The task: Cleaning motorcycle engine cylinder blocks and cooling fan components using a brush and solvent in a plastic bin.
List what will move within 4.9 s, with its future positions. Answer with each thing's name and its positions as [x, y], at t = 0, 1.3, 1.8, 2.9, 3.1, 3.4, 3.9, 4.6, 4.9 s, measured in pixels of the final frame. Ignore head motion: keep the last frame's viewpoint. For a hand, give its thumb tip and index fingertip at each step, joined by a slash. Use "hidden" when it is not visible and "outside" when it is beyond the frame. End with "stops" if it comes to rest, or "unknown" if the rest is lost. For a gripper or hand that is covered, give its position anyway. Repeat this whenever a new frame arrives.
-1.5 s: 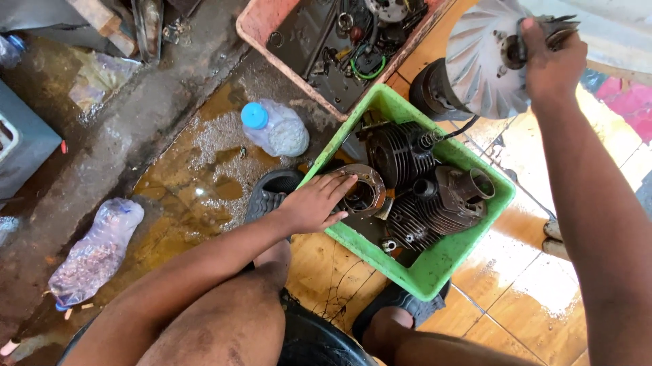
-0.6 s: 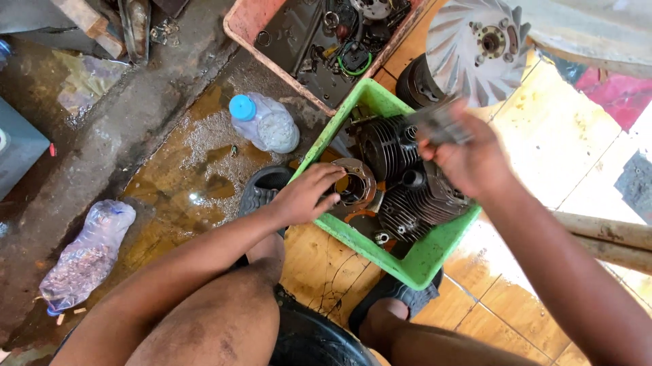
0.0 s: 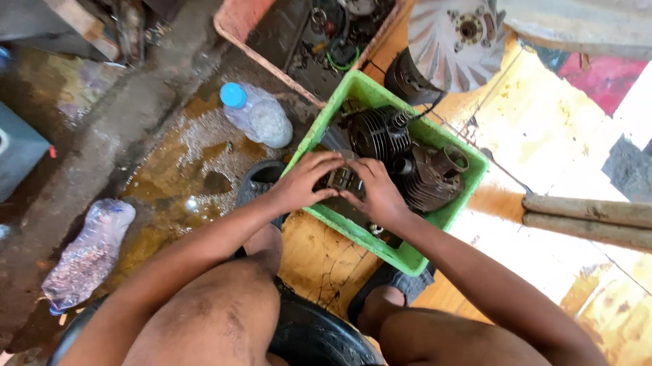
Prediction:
clear plastic bottle with blue cap: [257, 114] [256, 110] [258, 105] [227, 164] [228, 162] [227, 157] [224, 166] [227, 128] [241, 95]
left hand: [338, 191]/[343, 159] [268, 135]/[239, 104] [257, 117]/[251, 86] [305, 186]/[276, 165] [305, 181]/[276, 161] [303, 185]/[277, 160] [296, 188]/[272, 168] [267, 147]/[264, 124] [239, 104]/[224, 62]
right hand: [347, 189]/[349, 163] [371, 223]/[370, 219] [366, 232]/[369, 225] [365, 228]/[368, 222] [365, 229]/[367, 223] [366, 228]/[368, 224] [365, 229]/[367, 224] [366, 190]/[366, 179] [368, 187]/[370, 180]

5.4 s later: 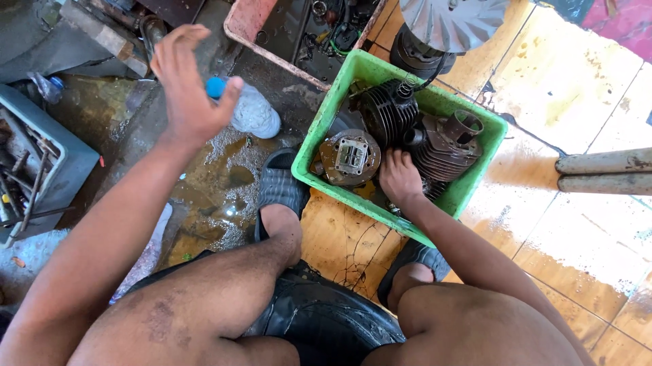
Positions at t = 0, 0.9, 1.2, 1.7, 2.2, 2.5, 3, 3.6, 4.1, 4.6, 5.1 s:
orange-handled paintbrush: hidden [385, 169] [385, 169] [371, 189] [368, 188] [366, 192] [363, 194] [368, 189] [350, 164] [371, 181] [388, 156]
left hand: [237, 76]/[208, 29] [351, 175]/[364, 149] [390, 177]/[386, 166] [376, 195]/[363, 206] [367, 196]/[351, 208] [365, 197]/[351, 209] [363, 201]/[347, 211] [364, 190]/[349, 203] [352, 168]/[358, 184] [378, 192]/[378, 190] [352, 182]/[349, 141]
right hand: [388, 171]/[391, 155] [391, 171]/[388, 159] [402, 158]/[399, 150] [383, 184]/[392, 179] [377, 186]/[394, 184] [379, 184]/[390, 184] [383, 184]/[392, 189] [393, 188]/[385, 183] [429, 151]/[382, 167] [374, 192]/[369, 158] [397, 137]/[386, 152]

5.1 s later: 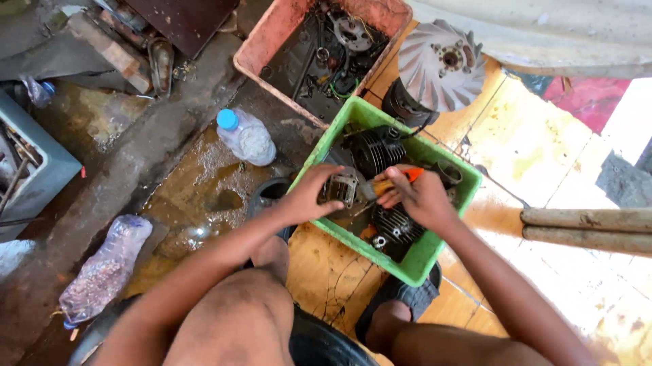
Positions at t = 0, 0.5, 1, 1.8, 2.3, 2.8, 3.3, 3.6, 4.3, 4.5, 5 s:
orange-handled paintbrush: [386, 184] [372, 198] [381, 203] [378, 197] [377, 197] [383, 200] [384, 199] [383, 197] [379, 198] [379, 197] [387, 194]
left hand: [345, 204]/[344, 166] [340, 194]/[347, 171] [338, 196]/[345, 173] [339, 197]/[345, 174] [340, 197]/[333, 178] [344, 206]/[347, 170] [344, 200]/[345, 172] [343, 199]/[344, 170] [340, 200]/[338, 171] [340, 201]/[329, 172] [343, 203]/[344, 167]
right hand: [393, 168]/[380, 180] [358, 195]/[356, 182] [368, 194]/[362, 190] [370, 187]/[359, 180] [366, 187]/[356, 179] [375, 187]/[367, 175] [374, 186]/[365, 177] [377, 185]/[367, 178] [363, 188]/[356, 190] [370, 187]/[358, 186] [382, 186]/[372, 176]

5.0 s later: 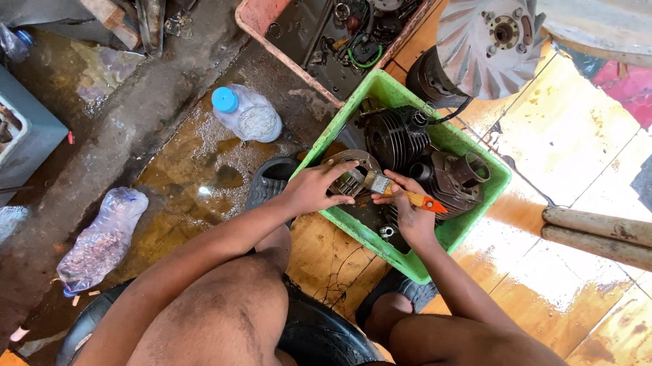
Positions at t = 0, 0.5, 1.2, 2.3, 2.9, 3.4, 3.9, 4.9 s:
orange-handled paintbrush: [402, 193] [392, 203] [390, 202] [387, 201] [396, 186] [399, 189] [403, 181] [423, 180]
right hand: [398, 184]/[387, 172] [375, 193]/[368, 186] [373, 193]/[363, 187] [374, 188]/[363, 183] [385, 180]/[377, 173] [386, 181]/[375, 180] [396, 171]/[380, 164] [424, 167]/[403, 158]

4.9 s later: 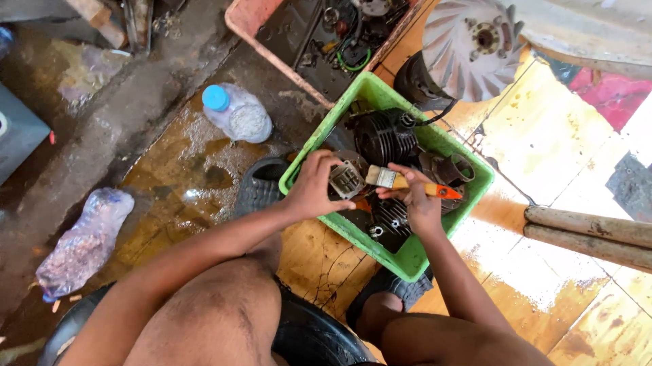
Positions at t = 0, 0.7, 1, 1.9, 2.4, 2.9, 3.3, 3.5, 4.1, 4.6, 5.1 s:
square metal reed valve block: [346, 180] [343, 184] [341, 185] [341, 192] [345, 195] [348, 201] [347, 208] hidden hidden hidden [370, 216]
orange-handled paintbrush: [412, 184] [382, 202] [390, 191] [393, 197] [392, 196] [389, 199] [388, 196] [380, 201] [415, 202] [425, 210] [435, 210]
left hand: [354, 203]/[340, 162] [338, 192]/[349, 171] [338, 192]/[348, 172] [337, 196]/[351, 178] [340, 204]/[344, 172] [335, 188]/[336, 172] [352, 212]/[345, 188] [350, 197]/[342, 185] [369, 235]/[376, 223] [368, 220]/[370, 220] [358, 209]/[361, 212]
right hand: [412, 172]/[391, 163] [372, 189]/[358, 184] [378, 185]/[364, 183] [390, 185]/[373, 177] [385, 187]/[374, 171] [383, 188]/[372, 173] [381, 190]/[373, 173] [373, 195]/[366, 177] [413, 193]/[398, 178] [425, 201]/[411, 186] [435, 202]/[422, 188]

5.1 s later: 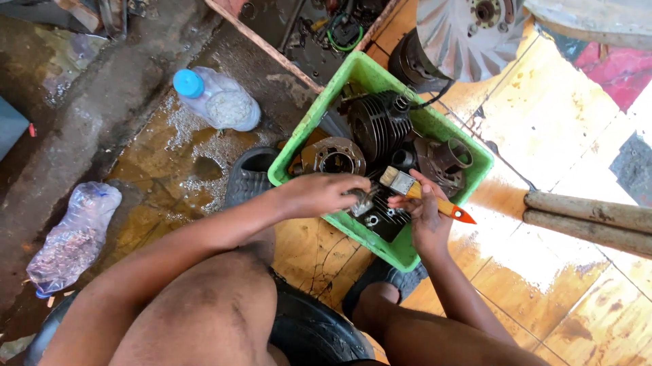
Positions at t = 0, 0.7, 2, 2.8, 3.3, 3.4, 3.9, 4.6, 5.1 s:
square metal reed valve block: [360, 202] [331, 168] [326, 175] [329, 175] [329, 174] [331, 175] [327, 181] [332, 174] [328, 172]
orange-handled paintbrush: [426, 195] [387, 179] [370, 186] [379, 182] [367, 188] [374, 186] [350, 187] [391, 178] [378, 174]
left hand: [347, 196]/[351, 198] [330, 172]/[334, 154] [324, 181]/[330, 163] [325, 185]/[328, 162] [326, 184]/[327, 161] [327, 183]/[329, 161] [323, 180]/[332, 163] [338, 199]/[330, 152] [333, 183]/[336, 159]
right hand: [426, 187]/[413, 172] [383, 170]/[369, 157] [364, 178]/[345, 175] [374, 170]/[358, 161] [358, 177]/[344, 176] [364, 172]/[349, 168] [330, 185]/[319, 180] [380, 167]/[367, 157] [356, 165]/[345, 176]

